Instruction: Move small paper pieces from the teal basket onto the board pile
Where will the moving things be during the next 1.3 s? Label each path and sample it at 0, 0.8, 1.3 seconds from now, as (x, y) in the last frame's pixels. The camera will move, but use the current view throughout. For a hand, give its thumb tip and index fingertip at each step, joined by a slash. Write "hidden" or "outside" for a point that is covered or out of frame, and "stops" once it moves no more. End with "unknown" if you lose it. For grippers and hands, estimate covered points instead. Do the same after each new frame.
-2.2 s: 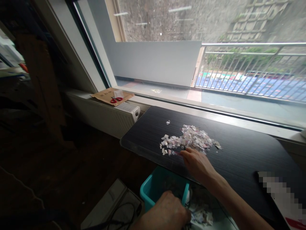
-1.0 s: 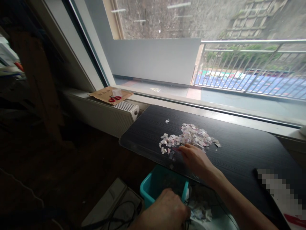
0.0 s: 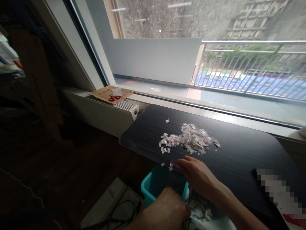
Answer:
teal plastic basket: (164, 183) (163, 184) (153, 194)
transparent red protractor: (173, 164) (169, 168) (198, 158)
left hand: (186, 226)/(181, 221) (184, 226)/(180, 222) outside
right hand: (182, 165)/(179, 170) (179, 167)/(175, 171) (204, 165)/(202, 155)

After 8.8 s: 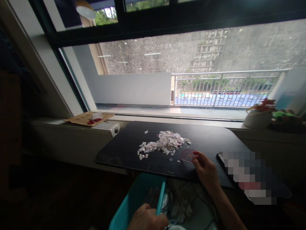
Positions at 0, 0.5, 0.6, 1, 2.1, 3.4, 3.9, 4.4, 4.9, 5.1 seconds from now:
transparent red protractor: (188, 156) (188, 158) (188, 156) (180, 154) (186, 162) (188, 158) (179, 155) (187, 154) (171, 159) (171, 161)
right hand: (194, 158)/(192, 153) (194, 159)/(192, 155) (194, 158)/(192, 154) (184, 155)/(182, 151) (191, 161)/(188, 158) (193, 162)/(193, 159) (185, 157)/(183, 156) (191, 161)/(189, 157) (177, 164)/(174, 162) (176, 165)/(172, 163)

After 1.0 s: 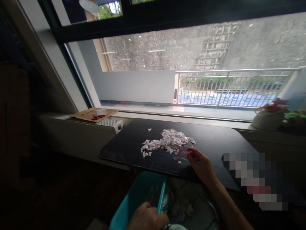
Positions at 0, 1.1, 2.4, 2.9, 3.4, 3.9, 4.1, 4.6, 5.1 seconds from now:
transparent red protractor: (183, 153) (190, 162) (192, 157) (183, 154) (191, 153) (175, 158) (174, 160) (170, 161) (165, 166)
right hand: (188, 154)/(186, 150) (195, 160)/(192, 157) (197, 161)/(197, 158) (189, 157)/(186, 155) (195, 160)/(193, 157) (181, 163)/(177, 160) (179, 164)/(175, 162) (177, 165)/(173, 164) (174, 169)/(170, 170)

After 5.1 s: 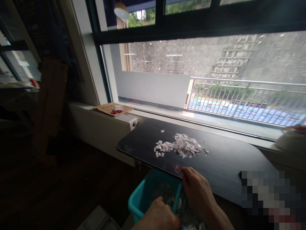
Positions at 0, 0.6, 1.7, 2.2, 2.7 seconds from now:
teal plastic basket: (155, 193) (155, 194) (148, 194) stops
transparent red protractor: (178, 169) (183, 171) (192, 160) (194, 161) (194, 162)
right hand: (187, 174)/(183, 175) (189, 180)/(183, 179) (198, 165)/(192, 162) (201, 165)/(195, 164) (203, 168)/(196, 166)

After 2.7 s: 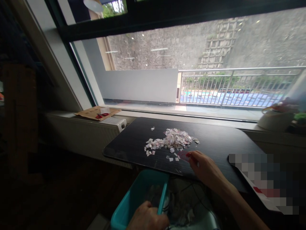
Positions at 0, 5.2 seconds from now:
transparent red protractor: (184, 155) (191, 152)
right hand: (192, 160)/(187, 159) (194, 153)/(193, 152)

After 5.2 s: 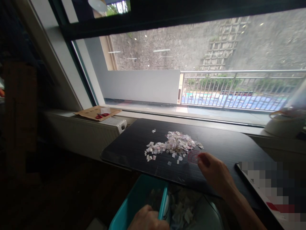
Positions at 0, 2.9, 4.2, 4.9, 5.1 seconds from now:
teal plastic basket: hidden (140, 201) (146, 201) stops
transparent red protractor: (194, 158) (193, 182) (177, 168) (173, 166) (171, 169)
right hand: (198, 159)/(197, 158) (203, 185)/(200, 186) (186, 172)/(183, 174) (181, 169)/(178, 172) (179, 172)/(177, 175)

